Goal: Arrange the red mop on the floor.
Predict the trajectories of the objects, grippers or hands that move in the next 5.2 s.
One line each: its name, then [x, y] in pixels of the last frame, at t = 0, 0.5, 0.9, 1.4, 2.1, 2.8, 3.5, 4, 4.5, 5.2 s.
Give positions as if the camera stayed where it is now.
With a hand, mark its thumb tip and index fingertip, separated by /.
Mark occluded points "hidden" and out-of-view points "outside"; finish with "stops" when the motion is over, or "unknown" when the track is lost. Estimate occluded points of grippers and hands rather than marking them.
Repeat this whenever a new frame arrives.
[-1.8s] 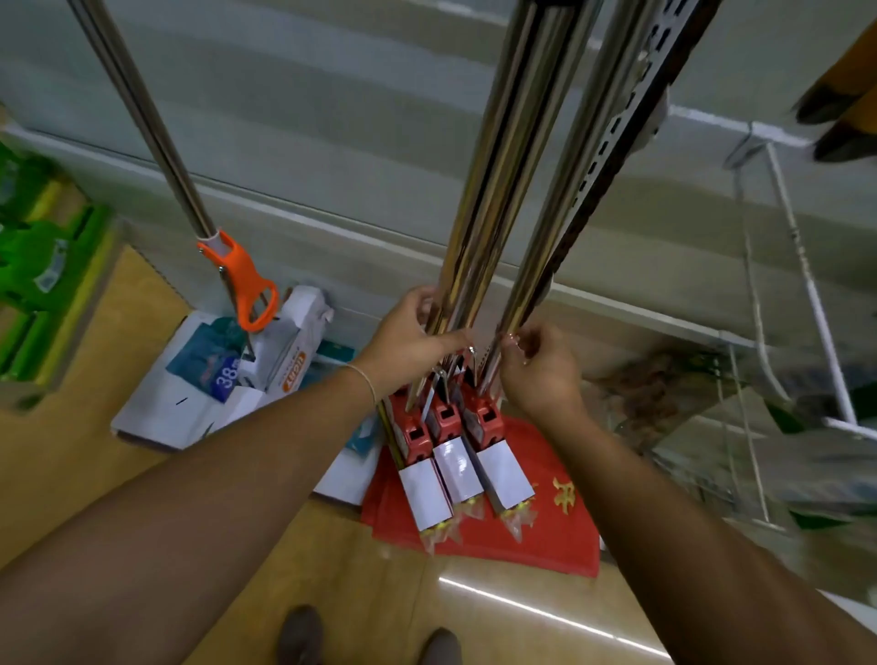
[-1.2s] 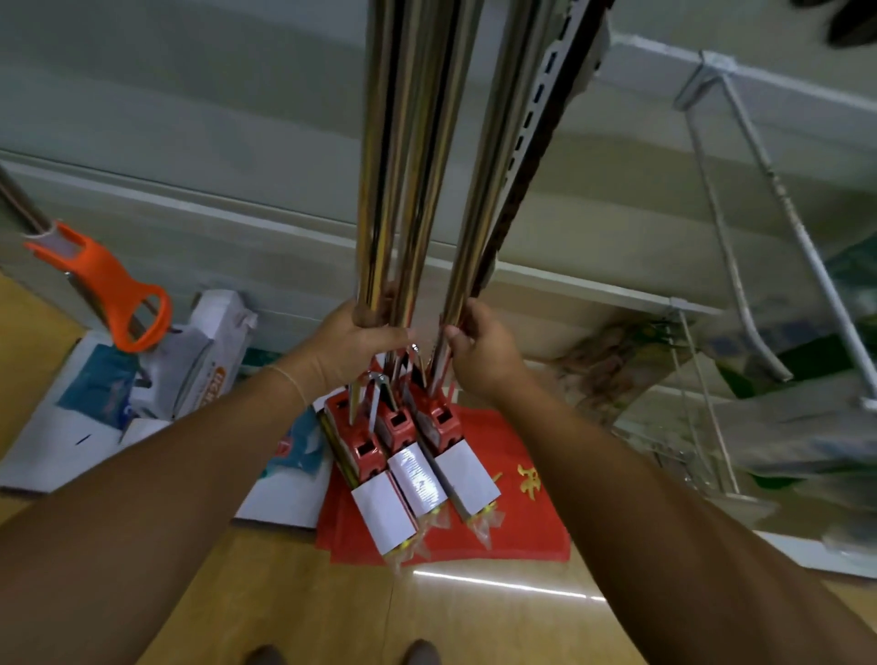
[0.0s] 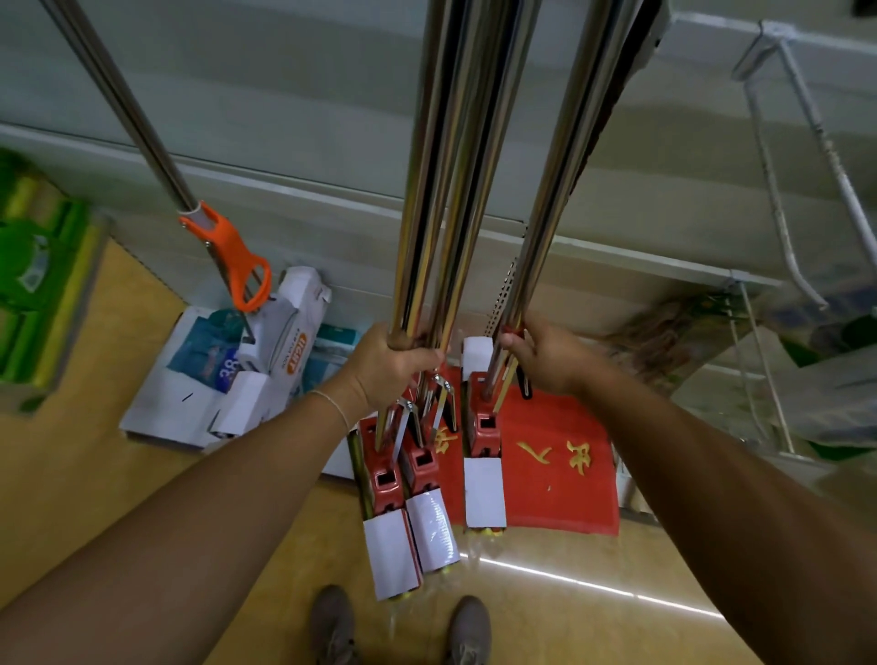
red sponge mop with steel handle: [525, 281] [521, 282] [554, 257] [523, 221] [520, 189] [451, 312] stops
red sponge mop with steel handle: [448, 295] [431, 306] [417, 297] [393, 269] [413, 235] [444, 270] [479, 276] [493, 265] [509, 250] [493, 220]
red sponge mop with steel handle: [407, 295] [394, 302] [381, 300] [364, 287] [394, 273] [398, 286] [397, 280] [359, 280] [367, 291] [371, 284]
left hand: [444, 349]/[453, 343] [426, 359]/[439, 351] [414, 359]/[421, 352] [398, 348]/[410, 340] [416, 337]/[425, 336] [427, 352]/[443, 338] [415, 355]/[413, 365] [388, 353]/[369, 364] stops
right hand: [503, 335]/[507, 329] [507, 348]/[506, 333] [522, 330]/[531, 319] [485, 284]/[508, 286] [483, 250]/[506, 251] [436, 391]/[419, 359] [456, 392]/[453, 359] [454, 379]/[471, 357] [464, 330]/[492, 321] [457, 305]/[476, 298]

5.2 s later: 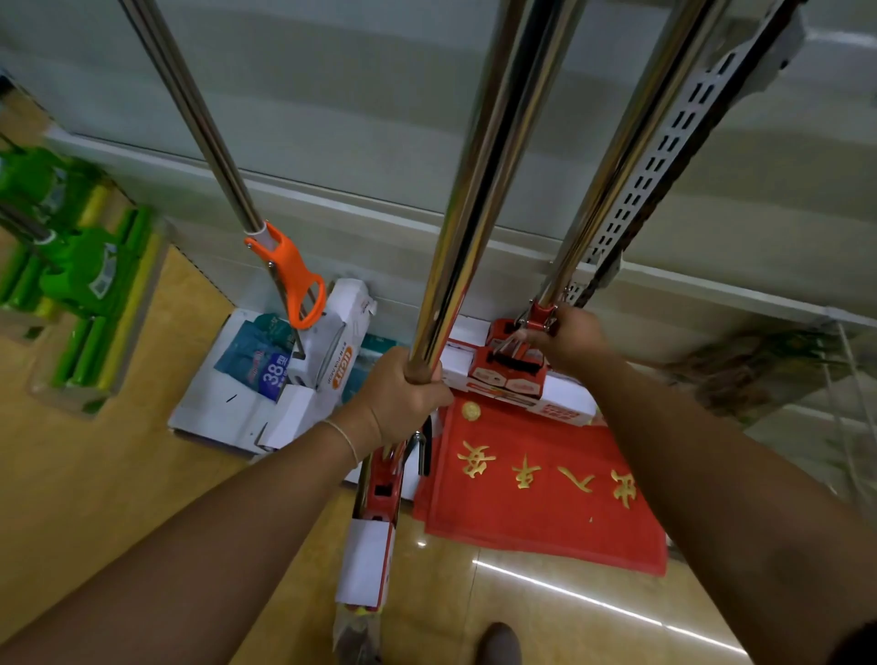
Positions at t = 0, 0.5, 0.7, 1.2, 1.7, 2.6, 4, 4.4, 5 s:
red sponge mop with steel handle: [571, 254] [577, 398] stops
red sponge mop with steel handle: [436, 315] [447, 332] [451, 344] [477, 354] [505, 342] [563, 293] [588, 230] [594, 216] [588, 212]
left hand: [445, 390]/[428, 405] [462, 406]/[446, 422] [468, 419]/[453, 434] [482, 429]/[476, 437] [520, 428]/[513, 431] [577, 340]/[563, 344] [595, 287]/[566, 265] [585, 291]/[599, 251] [589, 266]/[602, 243]
right hand: [514, 333]/[534, 325] [477, 437]/[480, 406] [436, 484]/[427, 420] [460, 491]/[454, 439] [477, 490]/[492, 456] [502, 407]/[534, 430] [518, 356]/[534, 344] unknown

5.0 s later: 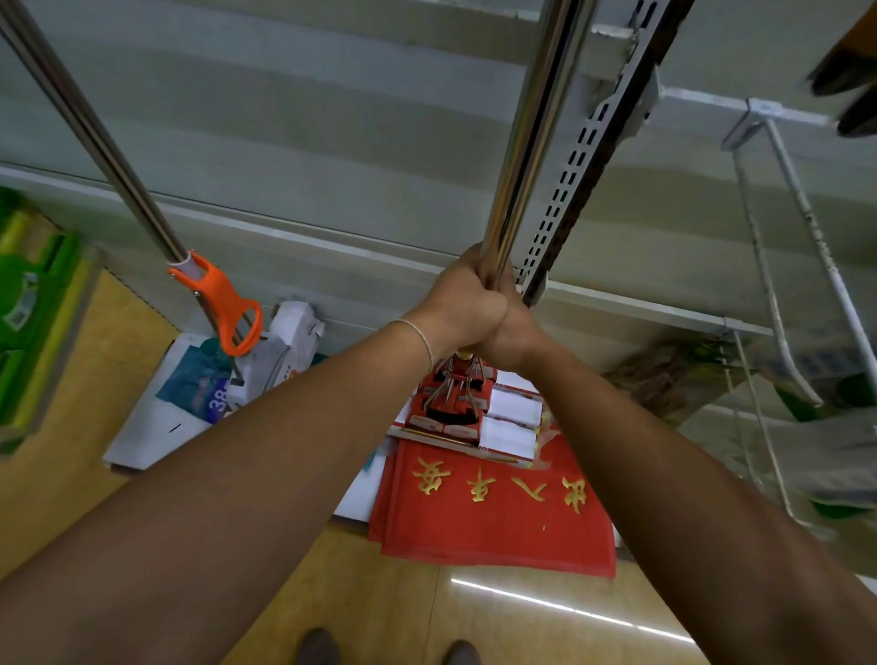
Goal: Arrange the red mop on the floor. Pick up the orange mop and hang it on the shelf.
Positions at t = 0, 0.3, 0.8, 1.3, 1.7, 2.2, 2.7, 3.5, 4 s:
red sponge mop with steel handle: [500, 240] [500, 237] [493, 263] [505, 248] [505, 198] stops
orange and white mop with steel handle: [173, 250] [173, 250] [173, 250] [173, 250] [173, 250] [173, 250] [173, 250] [164, 116] [168, 122]
left hand: [502, 290]/[511, 269] [508, 274]/[510, 263] [477, 327]/[444, 296] [306, 309]/[310, 292] [87, 272]/[126, 250] outside outside [72, 85]/[68, 95] [109, 101]/[109, 108]
right hand: [447, 301]/[458, 277] [495, 263]/[454, 288] [453, 336]/[490, 312] [427, 349]/[458, 346] [268, 312]/[350, 292] [152, 202]/[237, 185] [110, 177]/[175, 155] [168, 222]/[216, 200] [183, 276]/[229, 229]

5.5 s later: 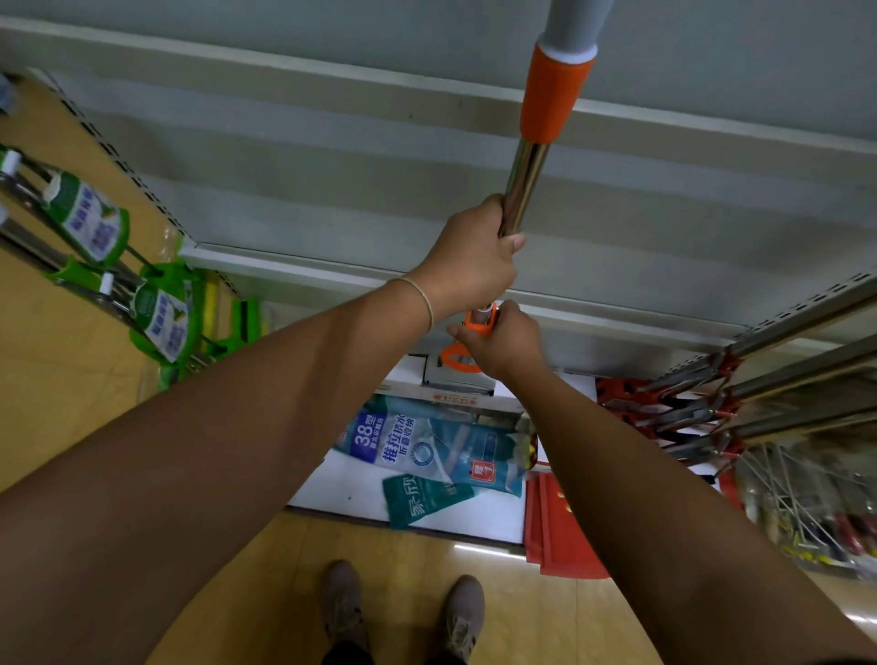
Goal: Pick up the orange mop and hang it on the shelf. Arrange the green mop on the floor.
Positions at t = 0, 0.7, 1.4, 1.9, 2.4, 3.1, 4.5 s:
green sponge mop with steel handle: [85, 219] [85, 219] [85, 219] [85, 219] [85, 219] [85, 219] outside
green sponge mop with steel handle: [110, 295] [110, 295] [110, 295] [110, 295] [110, 295] [110, 295] outside
left hand: [515, 235]/[510, 227] [490, 233]/[467, 211] [278, 145]/[304, 133] outside outside outside outside
right hand: [451, 325]/[486, 323] [482, 326]/[504, 313] [385, 231]/[423, 216] [185, 237]/[230, 216] outside outside [14, 259]/[21, 205]

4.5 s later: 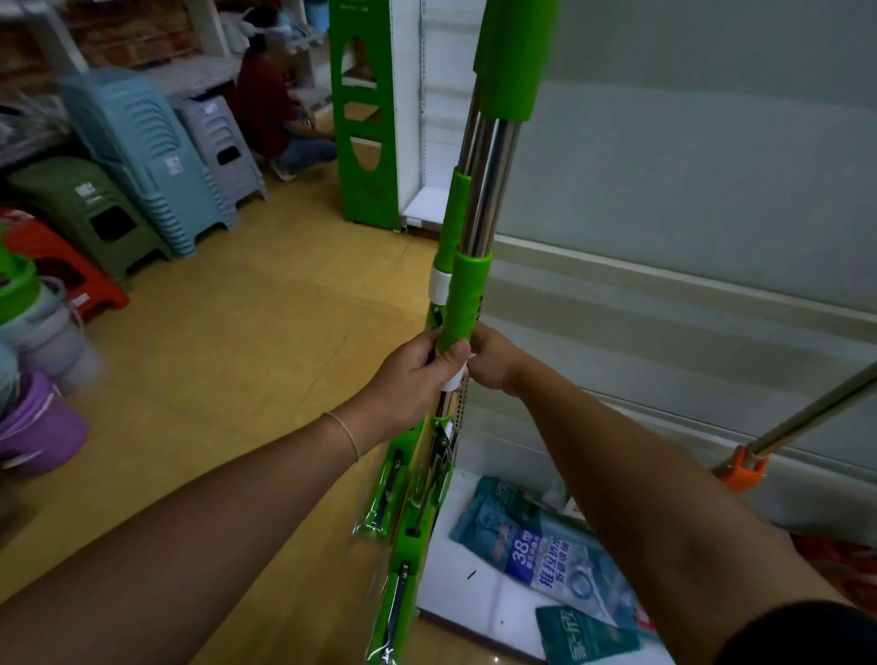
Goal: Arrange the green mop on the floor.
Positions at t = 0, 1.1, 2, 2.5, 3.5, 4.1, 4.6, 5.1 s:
green sponge mop with steel handle: [441, 281] [450, 279] [518, 264] [518, 350] stops
green sponge mop with steel handle: [459, 329] [454, 348] [468, 327] [465, 330] [507, 300] [520, 277] [520, 269] [518, 276]
left hand: [464, 343]/[476, 345] [453, 369]/[465, 388] [476, 346]/[481, 364] [485, 341]/[477, 363] [514, 302]/[519, 319] [523, 274]/[523, 290] [527, 261]/[524, 277] [528, 264]/[505, 300]
right hand: [452, 370]/[449, 333] [442, 391]/[458, 381] [485, 344]/[518, 353] [481, 445]/[477, 422] [446, 430]/[480, 447] [458, 399]/[493, 414] [460, 383]/[490, 395] [470, 390]/[500, 407]

